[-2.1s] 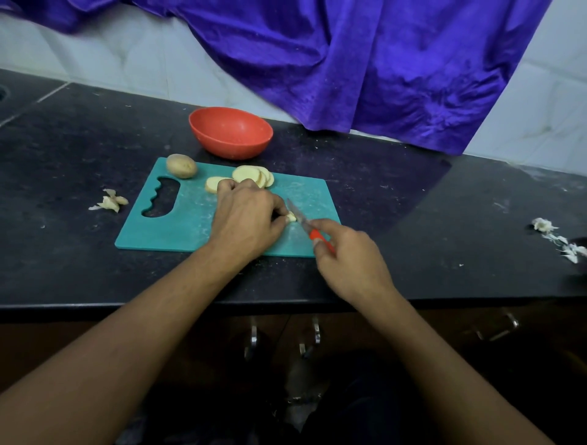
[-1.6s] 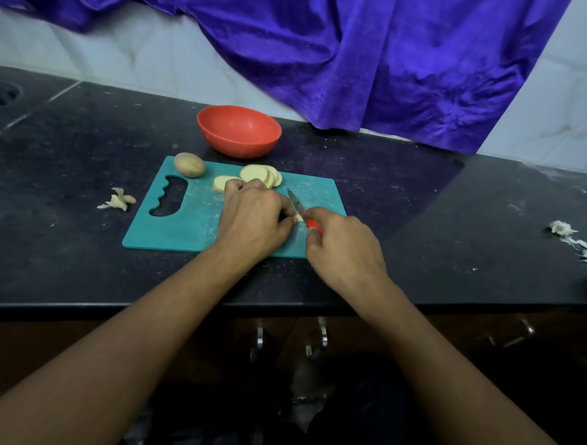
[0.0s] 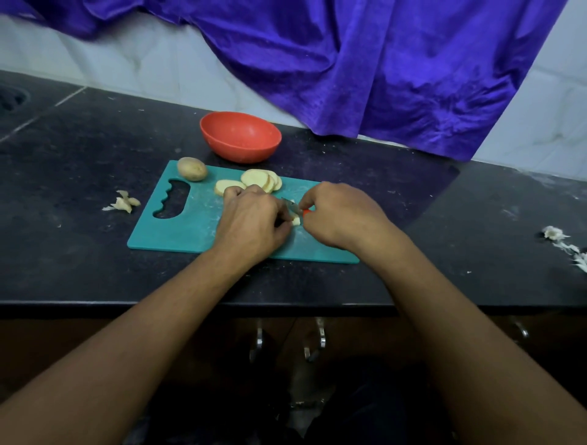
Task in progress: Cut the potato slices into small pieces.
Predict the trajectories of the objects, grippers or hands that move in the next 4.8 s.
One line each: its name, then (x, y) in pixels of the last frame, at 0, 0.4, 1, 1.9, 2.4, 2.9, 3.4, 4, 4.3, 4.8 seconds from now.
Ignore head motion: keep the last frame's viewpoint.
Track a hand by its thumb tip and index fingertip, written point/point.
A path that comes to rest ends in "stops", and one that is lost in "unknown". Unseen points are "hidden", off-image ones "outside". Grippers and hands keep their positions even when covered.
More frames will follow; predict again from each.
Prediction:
knife with orange handle: (304, 212) (296, 226) (307, 233) (337, 214) (340, 213) (326, 225) (306, 218) (319, 221) (313, 221) (303, 218)
left hand: (288, 217)/(290, 216) (286, 219)/(284, 223) (286, 219)/(286, 221) (286, 221)/(311, 214) (309, 216)/(308, 209) (304, 218)/(297, 212) (300, 214)/(300, 212) (295, 216)/(296, 205) (299, 215)/(301, 209) (298, 215)/(299, 210)
right hand: (306, 213)/(300, 208) (297, 240)/(295, 209) (312, 233)/(303, 221) (344, 222)/(340, 208) (347, 223)/(343, 206) (328, 226)/(317, 205) (307, 229)/(305, 219) (321, 221)/(311, 204) (311, 222)/(307, 208) (307, 242)/(304, 206)

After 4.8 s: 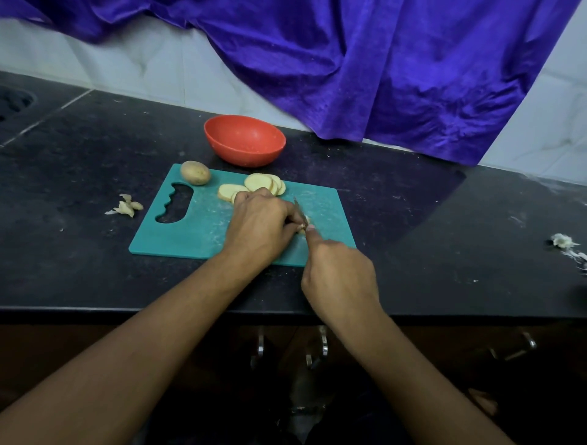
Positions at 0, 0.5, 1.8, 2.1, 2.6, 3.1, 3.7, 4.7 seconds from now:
knife with orange handle: (306, 224) (306, 229) (327, 229) (335, 252) (336, 234) (335, 209) (341, 215) (309, 207)
small potato piece: (304, 227) (303, 222) (305, 230) (305, 228) (308, 216) (315, 202) (311, 197) (311, 197)
left hand: (301, 220)/(303, 216) (299, 220)/(300, 214) (282, 207)/(286, 199) (269, 207)/(281, 197) (269, 209)/(281, 199) (272, 208)/(280, 198) (268, 201)/(274, 193) (261, 222)/(249, 207)
right hand: (310, 249)/(307, 212) (307, 250)/(304, 215) (334, 238)/(327, 217) (341, 258)/(330, 243) (343, 235)/(333, 222) (345, 211)/(335, 196) (349, 218)/(338, 202) (316, 211)/(310, 199)

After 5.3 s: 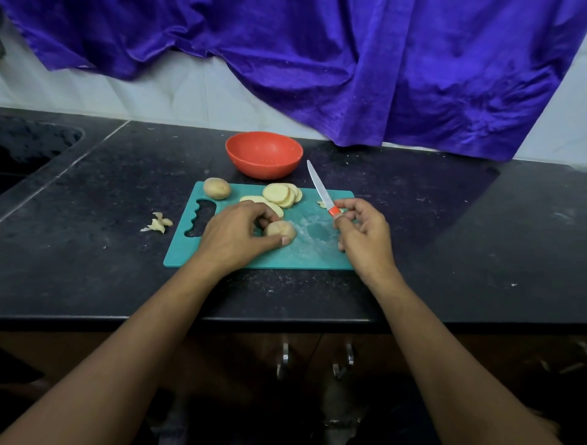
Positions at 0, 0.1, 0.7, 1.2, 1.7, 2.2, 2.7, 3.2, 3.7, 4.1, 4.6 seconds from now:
knife with orange handle: (332, 208) (333, 208) (345, 204) (339, 217) (339, 236) (329, 224) (327, 227) (322, 226) (323, 248) (327, 217) (318, 250)
potato end slice with brown skin: (281, 232) (286, 231) (305, 230) (303, 223) (302, 232) stops
left hand: (288, 237)/(276, 222) (295, 238)/(282, 223) (310, 235)/(300, 223) (307, 224)/(302, 215) (308, 236)/(304, 223) (309, 237)/(300, 229) stops
right hand: (338, 215)/(334, 203) (339, 215)/(334, 204) (347, 209)/(344, 201) (342, 225)/(337, 210) (337, 236)/(332, 214) (338, 227)/(335, 235) (324, 230)/(338, 244) (332, 232)/(335, 242) (319, 263)/(326, 261) (329, 213)/(333, 223) (315, 266)/(326, 258)

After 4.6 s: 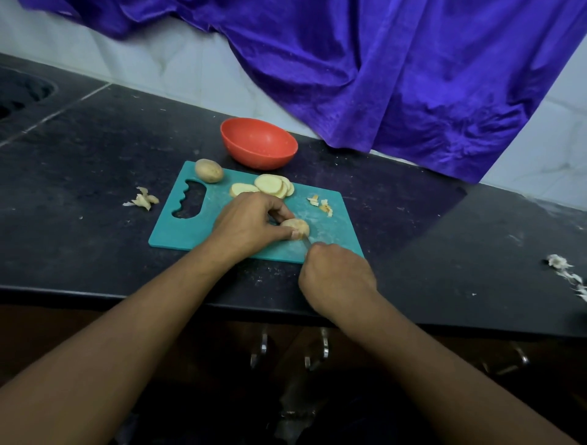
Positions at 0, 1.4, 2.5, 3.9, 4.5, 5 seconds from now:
knife with orange handle: (308, 245) (307, 226) (302, 215) (287, 219) (318, 221) (343, 221)
left hand: (302, 231)/(293, 221) (295, 234)/(293, 223) (293, 233)/(288, 227) (284, 231)/(281, 232) (285, 230)/(282, 229) (285, 228)/(285, 219)
right hand: (305, 261)/(314, 254) (312, 227)/(324, 244) (309, 213)/(318, 224) (295, 230)/(305, 239) (298, 257)/(307, 257) (338, 219)/(334, 238)

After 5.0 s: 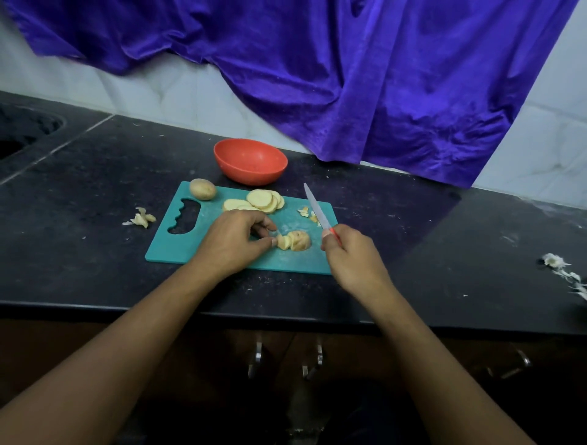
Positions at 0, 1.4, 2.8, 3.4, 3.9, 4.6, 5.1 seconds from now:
knife with orange handle: (327, 229) (303, 229) (305, 232) (302, 252) (301, 261) (304, 258) (320, 233)
left hand: (275, 239)/(274, 230) (287, 249)/(284, 228) stops
right hand: (322, 227)/(320, 245) (293, 243)/(295, 246) (312, 238)/(310, 247) (298, 264)/(304, 264) (302, 275)/(307, 266) (302, 271)/(307, 270) (320, 236)/(319, 256)

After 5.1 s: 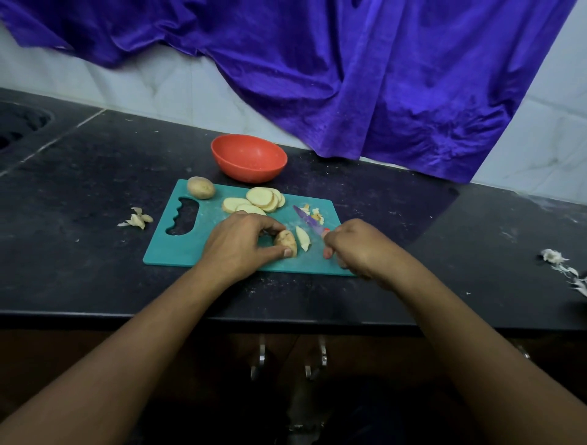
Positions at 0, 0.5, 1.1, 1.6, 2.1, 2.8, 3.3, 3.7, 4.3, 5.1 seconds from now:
knife with orange handle: (324, 232) (311, 241) (295, 232) (303, 246) (312, 258) (312, 239) (303, 239) (308, 248) (316, 248) (314, 250)
right hand: (324, 236)/(323, 256) (308, 243)/(317, 252) (289, 242)/(300, 245) (290, 264)/(296, 258) (308, 263)/(316, 280) (311, 241)/(317, 254) (299, 247)/(307, 249) (302, 256)/(309, 265) (310, 251)/(317, 264) (310, 253)/(316, 266)

